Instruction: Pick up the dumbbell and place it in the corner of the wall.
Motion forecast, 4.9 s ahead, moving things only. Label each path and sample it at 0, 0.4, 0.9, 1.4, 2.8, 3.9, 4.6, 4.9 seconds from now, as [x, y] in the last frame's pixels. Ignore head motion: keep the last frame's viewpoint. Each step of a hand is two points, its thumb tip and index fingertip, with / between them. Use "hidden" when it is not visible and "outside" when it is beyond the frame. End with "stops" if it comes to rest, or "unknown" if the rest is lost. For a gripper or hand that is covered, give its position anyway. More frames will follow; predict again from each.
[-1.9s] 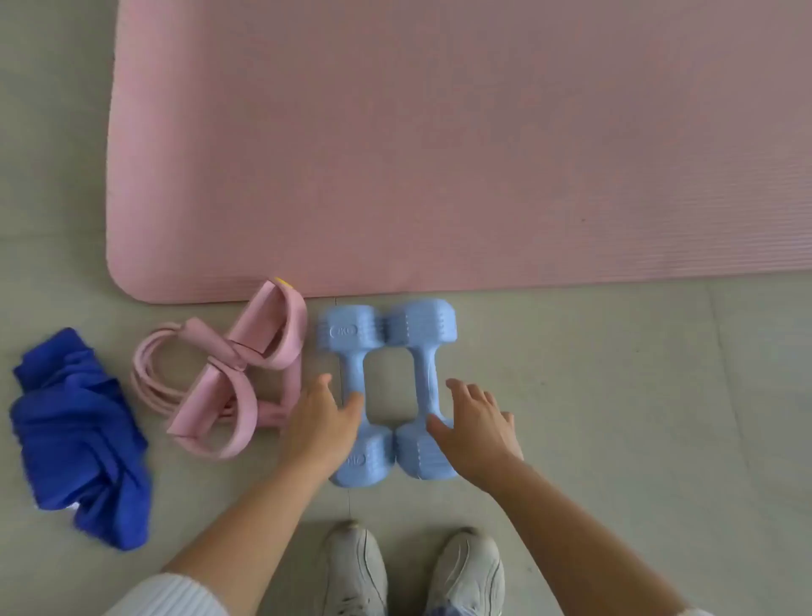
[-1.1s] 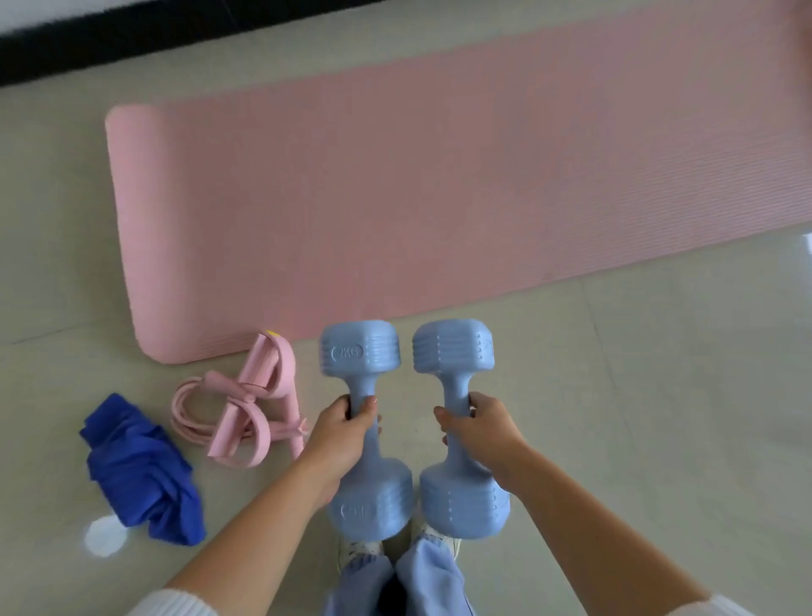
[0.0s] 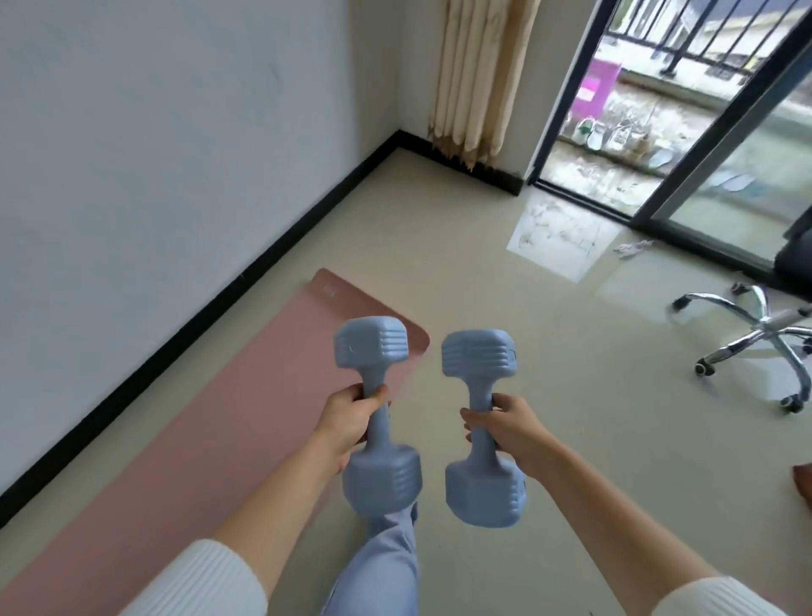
light blue dumbbell: [377, 415] [455, 213] [514, 108] [497, 103] [472, 192] [475, 186] stops
light blue dumbbell: [482, 425] [529, 229] [564, 114] [530, 108] [492, 195] stops
left hand: [386, 388]/[390, 401] [465, 198]/[465, 208] [521, 97]/[522, 103] [504, 96]/[503, 102] [478, 187]/[478, 190] [476, 182]/[473, 181] [486, 92]/[481, 91] [484, 100]/[470, 98]
right hand: [464, 416]/[468, 417] [517, 225]/[518, 231] [553, 113]/[555, 117] [523, 106]/[524, 114] [489, 193]/[490, 196] [490, 188]/[494, 193] [503, 88]/[502, 92] [502, 90]/[492, 89]

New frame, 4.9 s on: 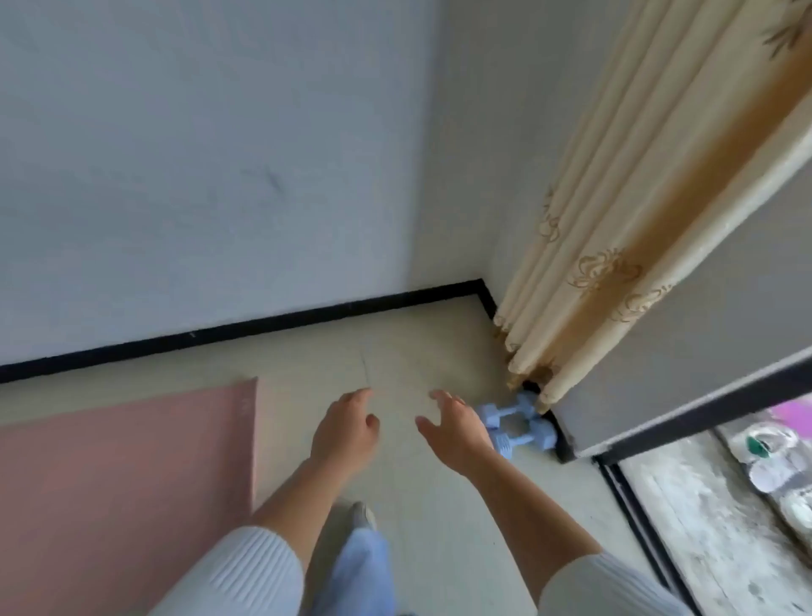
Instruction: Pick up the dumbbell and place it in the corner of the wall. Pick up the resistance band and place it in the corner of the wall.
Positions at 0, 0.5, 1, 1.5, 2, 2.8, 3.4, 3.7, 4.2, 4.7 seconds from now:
left hand: [367, 411]/[369, 383] outside outside outside outside outside outside outside unknown
right hand: [419, 413]/[431, 388] outside outside outside outside outside outside outside unknown

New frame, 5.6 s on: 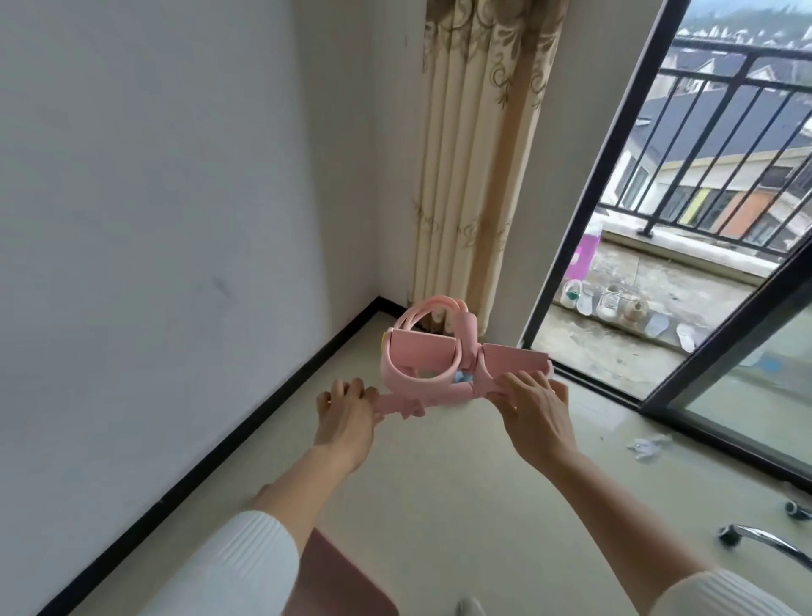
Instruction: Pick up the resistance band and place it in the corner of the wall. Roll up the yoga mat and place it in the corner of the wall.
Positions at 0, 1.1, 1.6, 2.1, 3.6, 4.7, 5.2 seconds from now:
pink pedal resistance band: [452, 362] [414, 277] [416, 336] [423, 348] stops
left hand: [380, 406]/[376, 395] [382, 275]/[381, 278] [378, 343]/[385, 337] [404, 349]/[407, 348] [371, 266]/[365, 256] [269, 567]/[239, 548] outside
right hand: [493, 396]/[501, 401] [424, 284]/[425, 284] [421, 342]/[422, 339] [417, 357]/[419, 354] [394, 269]/[394, 268] [317, 515]/[311, 492] outside/[311, 604]

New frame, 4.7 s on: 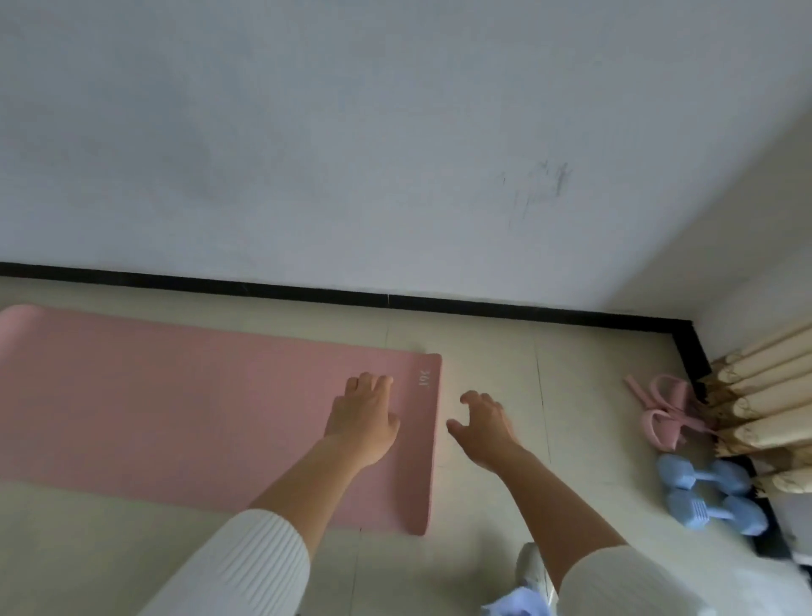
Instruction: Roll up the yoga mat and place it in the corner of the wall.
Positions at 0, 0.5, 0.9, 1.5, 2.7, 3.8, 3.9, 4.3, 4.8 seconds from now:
pink yoga mat: [190, 419] [190, 419] [190, 419] [190, 419] [329, 422] [362, 437] [366, 438] [364, 438] [338, 436]
left hand: [390, 403]/[389, 369] [323, 444]/[327, 419] [327, 464]/[331, 447] [345, 437]/[347, 420] [346, 450]/[357, 426] [375, 428]/[374, 422] [376, 430]/[375, 420] [365, 429]/[366, 422] [336, 426]/[335, 431]
right hand: [447, 417]/[460, 396] [375, 472]/[387, 456] [366, 488]/[377, 477] [387, 451]/[397, 439] [403, 439]/[428, 437] [376, 443]/[374, 434] [378, 441]/[379, 434] [362, 441]/[382, 436] [353, 440]/[346, 431]

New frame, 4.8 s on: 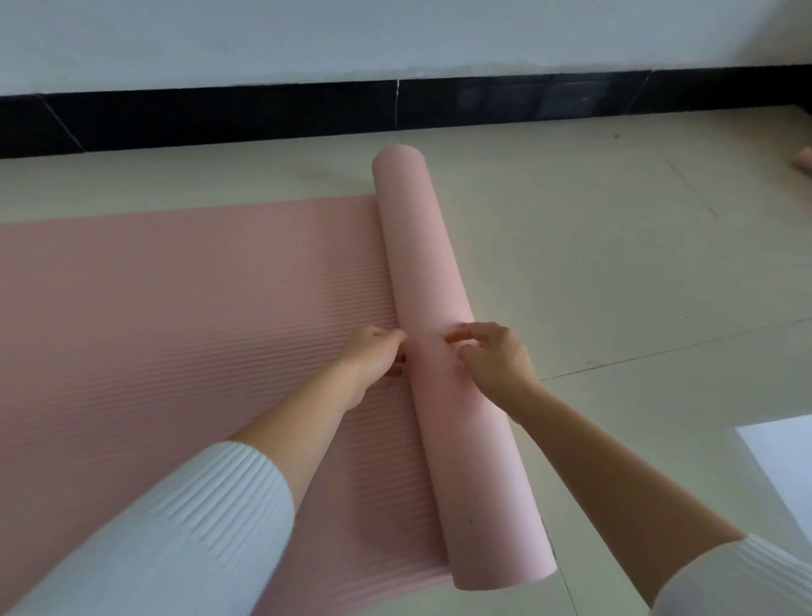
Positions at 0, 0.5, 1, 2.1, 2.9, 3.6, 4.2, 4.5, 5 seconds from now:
pink yoga mat: [425, 356] [338, 402] [292, 400] [299, 401] [601, 381] [373, 429] [228, 442] [180, 448] [122, 446]
left hand: [409, 334]/[413, 344] [362, 355]/[366, 358] [303, 369]/[314, 366] [311, 339]/[298, 331] [493, 360]/[483, 341] [382, 355]/[376, 361] [275, 373]/[288, 363] [180, 433]/[164, 369] [157, 401]/[145, 409]
right hand: [471, 348]/[443, 336] [424, 338]/[416, 333] [370, 337]/[372, 317] [358, 355]/[358, 341] [532, 353]/[545, 322] [426, 315]/[420, 347] [336, 317]/[339, 317] [246, 352]/[234, 374] [228, 353]/[246, 347]

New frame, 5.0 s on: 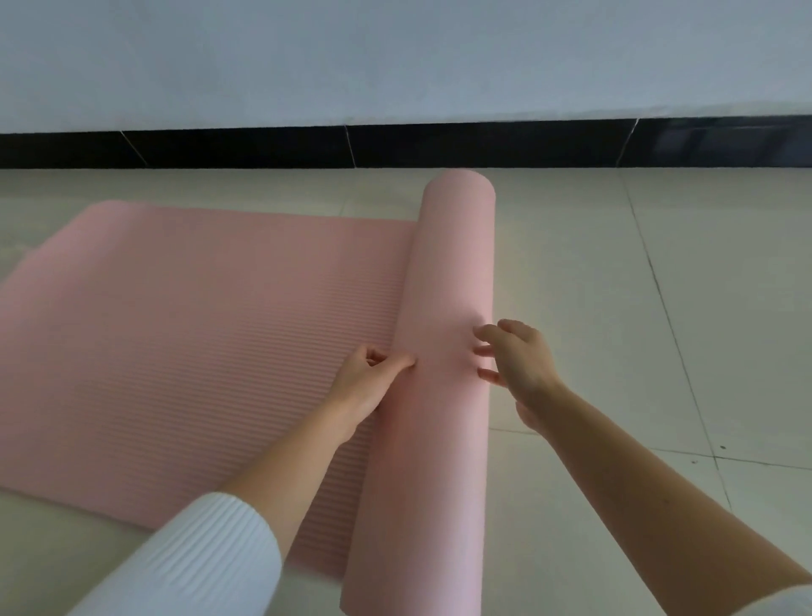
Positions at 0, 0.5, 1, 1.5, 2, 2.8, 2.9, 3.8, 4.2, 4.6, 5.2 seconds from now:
pink yoga mat: [434, 375] [360, 355] [374, 366] [570, 379] [711, 406] [607, 385] [593, 386] [409, 359] [327, 345] [261, 335] [181, 315]
left hand: [416, 356]/[398, 361] [334, 326]/[329, 330] [364, 337]/[353, 329] [579, 365]/[530, 341] [704, 406]/[652, 372] [605, 373]/[558, 349] [601, 386]/[539, 341] [412, 368]/[371, 335] [312, 324]/[308, 301] [230, 329]/[238, 286] [137, 294]/[152, 256]
right hand: [476, 333]/[478, 334] [388, 324]/[409, 300] [392, 359]/[423, 315] [603, 369]/[605, 312] [737, 389]/[753, 353] [619, 301]/[614, 290] [604, 288]/[597, 280] [440, 276]/[430, 277] [332, 276]/[328, 288] [298, 294]/[298, 282] [236, 289]/[264, 303]

